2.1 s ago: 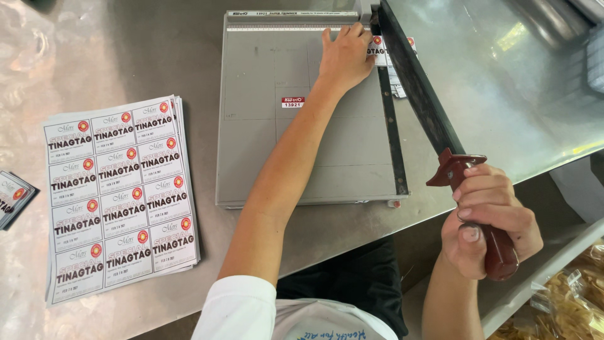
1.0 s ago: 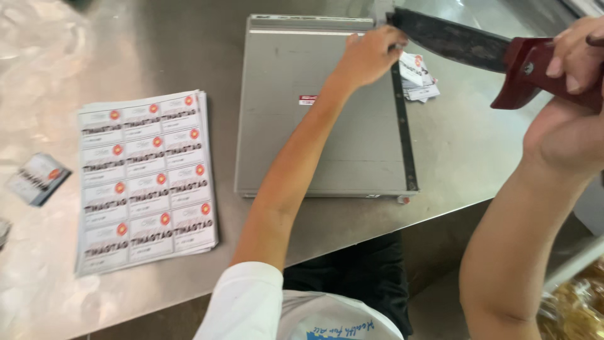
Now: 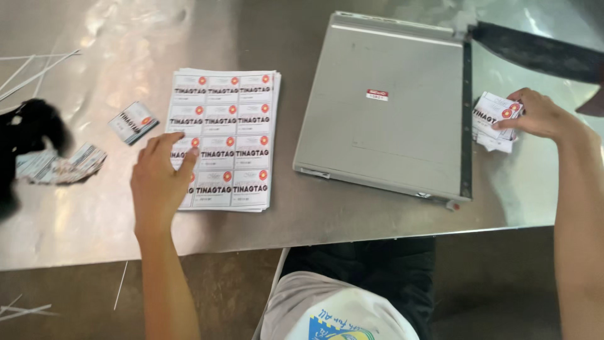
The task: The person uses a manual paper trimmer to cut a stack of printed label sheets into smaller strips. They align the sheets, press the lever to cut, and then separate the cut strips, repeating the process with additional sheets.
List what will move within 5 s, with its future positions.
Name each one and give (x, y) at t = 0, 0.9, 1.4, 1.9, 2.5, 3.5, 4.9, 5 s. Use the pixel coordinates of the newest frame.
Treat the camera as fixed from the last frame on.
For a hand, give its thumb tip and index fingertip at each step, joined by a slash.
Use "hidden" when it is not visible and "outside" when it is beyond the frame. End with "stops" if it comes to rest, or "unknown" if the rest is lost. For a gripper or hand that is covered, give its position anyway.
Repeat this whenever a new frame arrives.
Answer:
trimmer blade arm with red handle: (557, 59) (557, 59) (557, 59) (557, 59) (557, 59) (557, 59) outside outside
bunch of cut labels: (496, 121) (460, 197) (366, 202) (342, 188) (155, 114) (156, 129) stops
printed label sheet: (222, 140) (222, 140) (222, 140) (222, 140) (222, 140) (352, 79) (402, 81) (403, 78)
left hand: (198, 154)/(182, 139) (435, 206)/(437, 171) (365, 195)/(362, 181) (357, 208)/(324, 171) (171, 103)/(141, 77) (354, 39)/(336, 26) (475, 74)/(473, 48) (475, 74)/(473, 48)
right hand: (499, 131)/(518, 100) (448, 213)/(482, 188) (370, 210)/(392, 176) (348, 193)/(364, 174) (352, 222)/(374, 181) unknown

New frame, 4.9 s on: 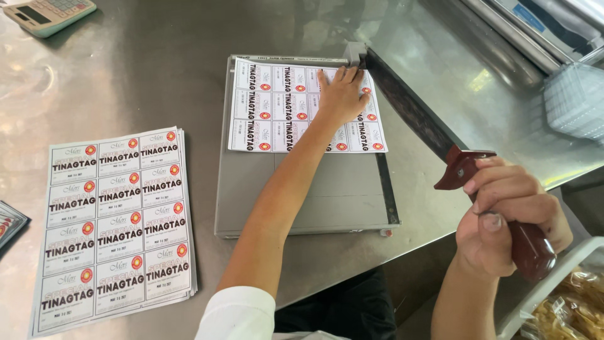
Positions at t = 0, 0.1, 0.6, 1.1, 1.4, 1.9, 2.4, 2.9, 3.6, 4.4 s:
trimmer blade arm with red handle: (448, 151) (446, 149) (420, 169) (410, 169) (405, 174) (411, 176) (448, 150) (448, 158) (436, 163) (423, 170)
printed label sheet: (306, 107) (306, 104) (305, 109) (303, 111) (302, 112) (306, 108) (302, 150) (327, 131) stops
left hand: (367, 93)/(360, 70) (367, 93)/(360, 70) (364, 95)/(357, 73) (362, 97)/(354, 75) (361, 98)/(354, 76) (369, 98)/(347, 73) (331, 114)/(325, 89) (362, 100)/(360, 76) stops
right hand: (491, 211)/(498, 211) (486, 214)/(494, 214) (431, 246)/(440, 246) (419, 253)/(427, 257) (410, 259)/(418, 264) (432, 258)/(433, 255) (493, 184)/(498, 195) (483, 209)/(494, 212) (464, 236)/(472, 236) (446, 242)/(451, 245)

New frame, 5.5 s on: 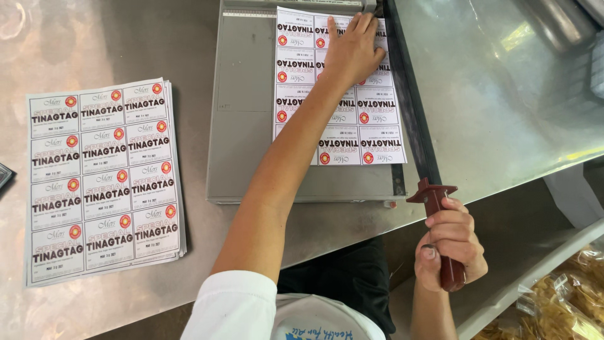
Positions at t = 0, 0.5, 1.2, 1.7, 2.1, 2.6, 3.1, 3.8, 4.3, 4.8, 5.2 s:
trimmer blade arm with red handle: (422, 151) (415, 158) (485, 117) (487, 123) (489, 123) (488, 120) (479, 121) (441, 144) (428, 151) (526, 104) (506, 114)
printed label sheet: (337, 87) (334, 87) (325, 89) (308, 66) (318, 60) (314, 59) (317, 58) (314, 59) (313, 61) (319, 70) (334, 89)
left hand: (379, 49)/(372, 19) (378, 48)/(370, 18) (384, 72)/(366, 34) (382, 53)/(383, 29) (387, 38)/(384, 12) (384, 41)/(382, 14) (385, 38)/(382, 12) (383, 40)/(379, 14) (384, 41)/(378, 16) (385, 95)/(383, 56) (377, 62)/(374, 28)
right hand: (428, 245)/(435, 244) (418, 245)/(424, 245) (547, 193)/(539, 194) (546, 191)/(549, 197) (532, 198)/(538, 201) (541, 189)/(542, 193) (530, 197)/(534, 197) (455, 235)/(460, 233) (431, 246)/(434, 241) (603, 187)/(580, 181) (578, 172)/(576, 179)

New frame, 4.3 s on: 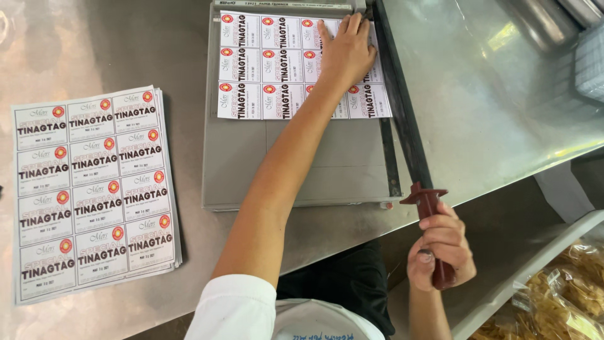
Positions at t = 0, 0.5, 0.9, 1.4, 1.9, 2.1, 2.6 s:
trimmer blade arm with red handle: (415, 156) (504, 112) (484, 123) (485, 125) (484, 124) (480, 125) (445, 154)
printed label sheet: (301, 66) (306, 76) (323, 94) (331, 85) stops
left hand: (370, 45)/(363, 20) (373, 99)/(369, 60) (364, 66)/(360, 33) (374, 50)/(370, 18) stops
right hand: (421, 251)/(424, 245) (580, 194)/(560, 186) (555, 180)/(554, 186) (551, 182)/(553, 188) (545, 186)/(552, 191) (539, 189)/(546, 197) (469, 245)/(473, 239)

